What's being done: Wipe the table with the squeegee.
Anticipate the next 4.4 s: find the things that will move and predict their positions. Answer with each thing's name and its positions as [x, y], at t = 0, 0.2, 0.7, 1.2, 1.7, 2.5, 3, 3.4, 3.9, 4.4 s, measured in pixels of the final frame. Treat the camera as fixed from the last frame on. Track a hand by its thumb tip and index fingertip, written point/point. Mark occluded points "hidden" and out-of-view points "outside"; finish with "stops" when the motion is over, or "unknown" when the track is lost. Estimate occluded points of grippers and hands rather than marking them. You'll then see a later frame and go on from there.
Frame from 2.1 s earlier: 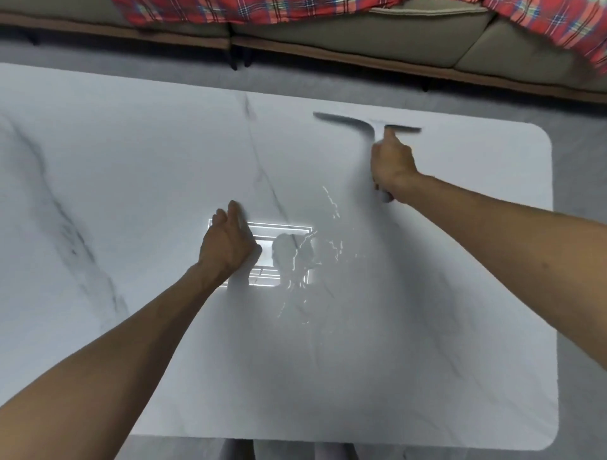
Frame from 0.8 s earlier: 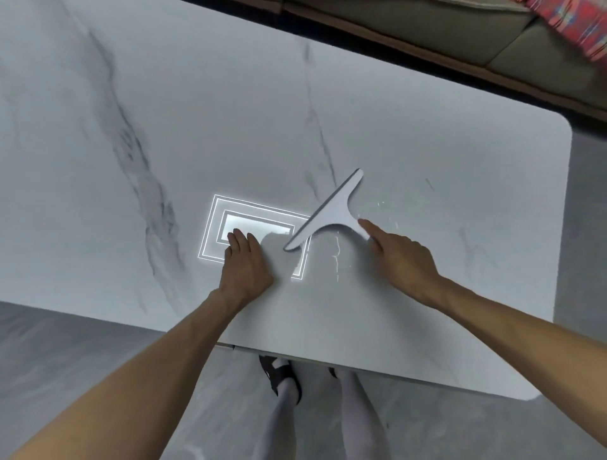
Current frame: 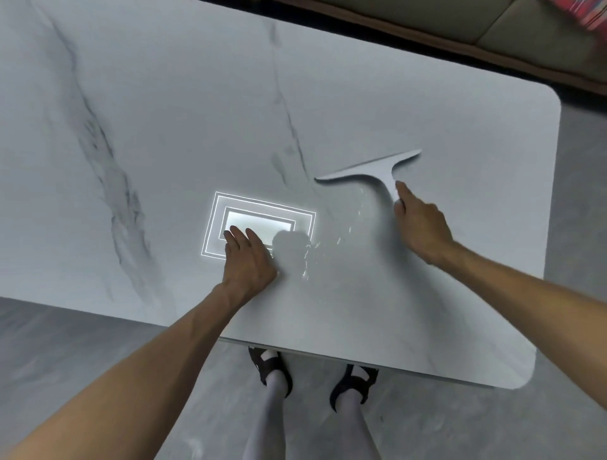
white plastic squeegee: [383, 172] [392, 223] [244, 283] [359, 272] [256, 328] [432, 305] [420, 321] [424, 308] [342, 293] [443, 223]
left hand: [260, 257]/[244, 230] [247, 243]/[236, 238] [198, 273]/[201, 258] [225, 286]/[228, 270] [220, 306]/[215, 281] [304, 309]/[299, 285] [309, 327]/[306, 300] [298, 286]/[290, 279] [278, 290]/[271, 267] [279, 250]/[270, 239]
right hand: [400, 203]/[399, 183] [418, 257]/[412, 235] [285, 288]/[264, 275] [408, 278]/[385, 265] [296, 326]/[282, 313] [470, 300]/[449, 295] [462, 306]/[447, 310] [471, 291]/[459, 294] [386, 281]/[371, 280] [497, 236]/[478, 231]

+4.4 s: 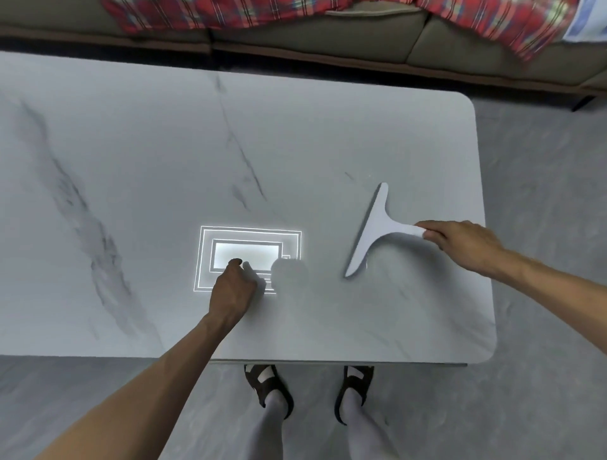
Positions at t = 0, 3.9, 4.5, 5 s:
white plastic squeegee: [384, 226] [483, 108] [454, 155] [419, 174]
left hand: [246, 270]/[238, 262] [345, 209]/[330, 183] [332, 216]/[319, 194] [322, 233]/[309, 214]
right hand: [427, 230]/[414, 228] [489, 128]/[479, 121] [461, 158]/[450, 159] [441, 199]/[433, 178]

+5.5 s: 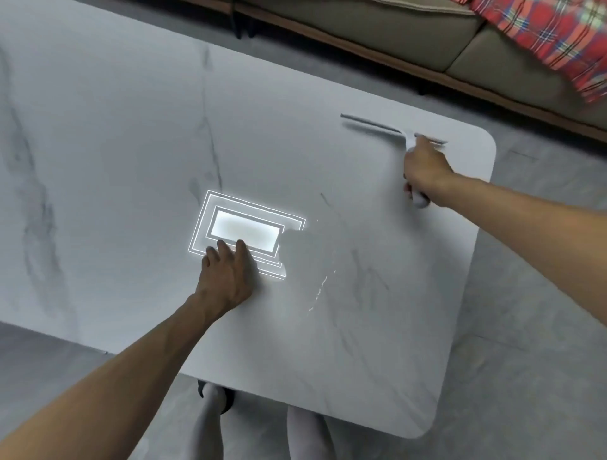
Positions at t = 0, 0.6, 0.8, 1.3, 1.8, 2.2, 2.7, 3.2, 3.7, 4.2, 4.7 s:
white plastic squeegee: [410, 138] [350, 256] [381, 294] [428, 245] [480, 263] [436, 317] [241, 314] [295, 312] [415, 309] [261, 376] [374, 381]
left hand: [239, 280]/[236, 247] [244, 290]/[233, 270] [254, 324]/[251, 292] [287, 327]/[276, 289] [286, 328]/[279, 297] [282, 315]/[268, 291] [191, 322]/[179, 310] [244, 340]/[244, 316] [288, 338]/[287, 319] [225, 344]/[220, 330] [298, 376]/[296, 344]
right hand: [410, 155]/[407, 144] [381, 295]/[373, 265] [414, 321]/[407, 292] [434, 272]/[429, 255] [484, 290]/[475, 271] [437, 348]/[442, 317] [285, 328]/[282, 321] [344, 318]/[335, 314] [465, 325]/[453, 325] [301, 379]/[297, 371] [423, 387]/[411, 379]

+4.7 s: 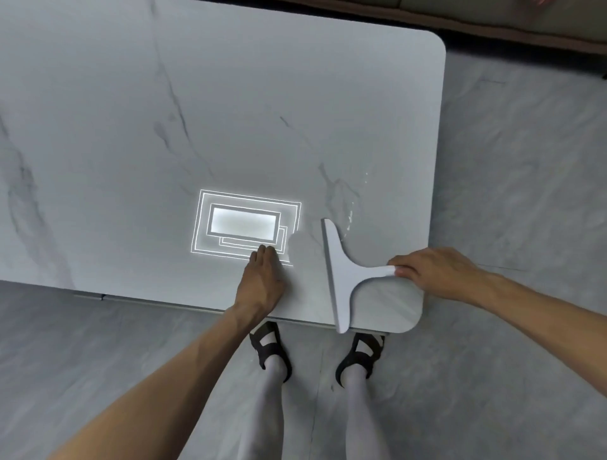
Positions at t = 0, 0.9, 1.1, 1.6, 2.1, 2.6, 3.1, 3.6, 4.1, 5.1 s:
white plastic squeegee: [352, 274] [411, 279] [429, 268] [478, 240] [323, 285] [407, 221] [478, 178] [406, 91] [453, 186] [322, 94]
left hand: [277, 279]/[273, 254] [352, 262]/[338, 238] [358, 263]/[356, 262] [363, 266]/[349, 249] [277, 244]/[268, 237] [326, 246]/[311, 219] [354, 244]/[313, 194] [345, 243]/[304, 192] [344, 241]/[309, 191] [333, 234]/[289, 186]
right hand: [395, 266]/[386, 266] [454, 264]/[443, 265] [476, 253]/[465, 256] [526, 226]/[517, 229] [357, 266]/[353, 272] [454, 215]/[445, 219] [528, 176]/[524, 187] [416, 119]/[405, 105] [498, 214]/[486, 198] [352, 124]/[342, 125]

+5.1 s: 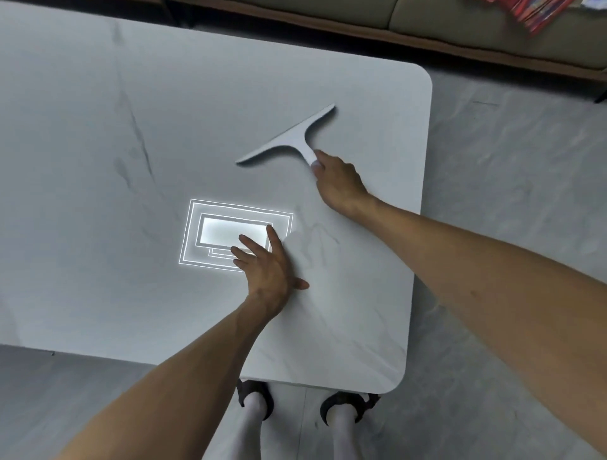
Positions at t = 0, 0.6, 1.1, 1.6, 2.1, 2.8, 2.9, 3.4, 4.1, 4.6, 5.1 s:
white plastic squeegee: [296, 138] [403, 249] [465, 163] [431, 225] [460, 356] [451, 272] [476, 242] [419, 200] [450, 223] [483, 323] outside
left hand: [310, 283]/[263, 229] [333, 287]/[299, 248] [379, 322]/[333, 273] [382, 326]/[337, 274] [353, 374]/[344, 356] [380, 362]/[348, 351] [388, 362]/[350, 348] [384, 367]/[347, 348] [381, 365]/[346, 346] [382, 389]/[360, 368] outside
right hand: [329, 171]/[319, 170] [457, 267]/[436, 253] [489, 186]/[474, 192] [463, 269]/[447, 251] [518, 368]/[493, 346] [496, 247]/[478, 245] [520, 223]/[504, 223] [435, 223]/[413, 217] [474, 228]/[462, 239] [513, 331]/[515, 340] outside

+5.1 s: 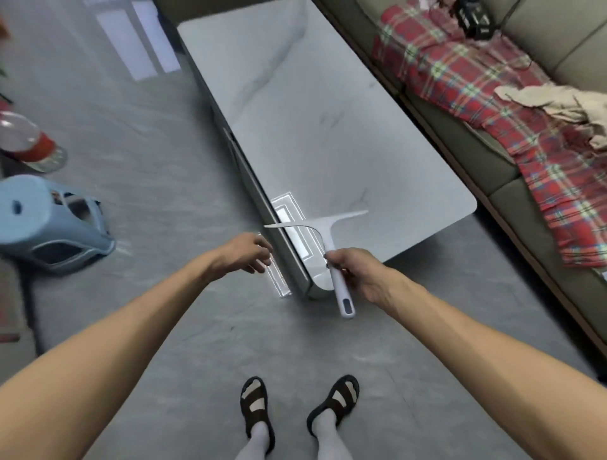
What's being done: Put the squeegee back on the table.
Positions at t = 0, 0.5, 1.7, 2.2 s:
white plastic squeegee: [324, 228] [116, 304] outside outside
left hand: [266, 258]/[272, 256] [105, 423]/[108, 435] outside outside
right hand: [328, 259]/[327, 262] [99, 387]/[102, 385] outside outside

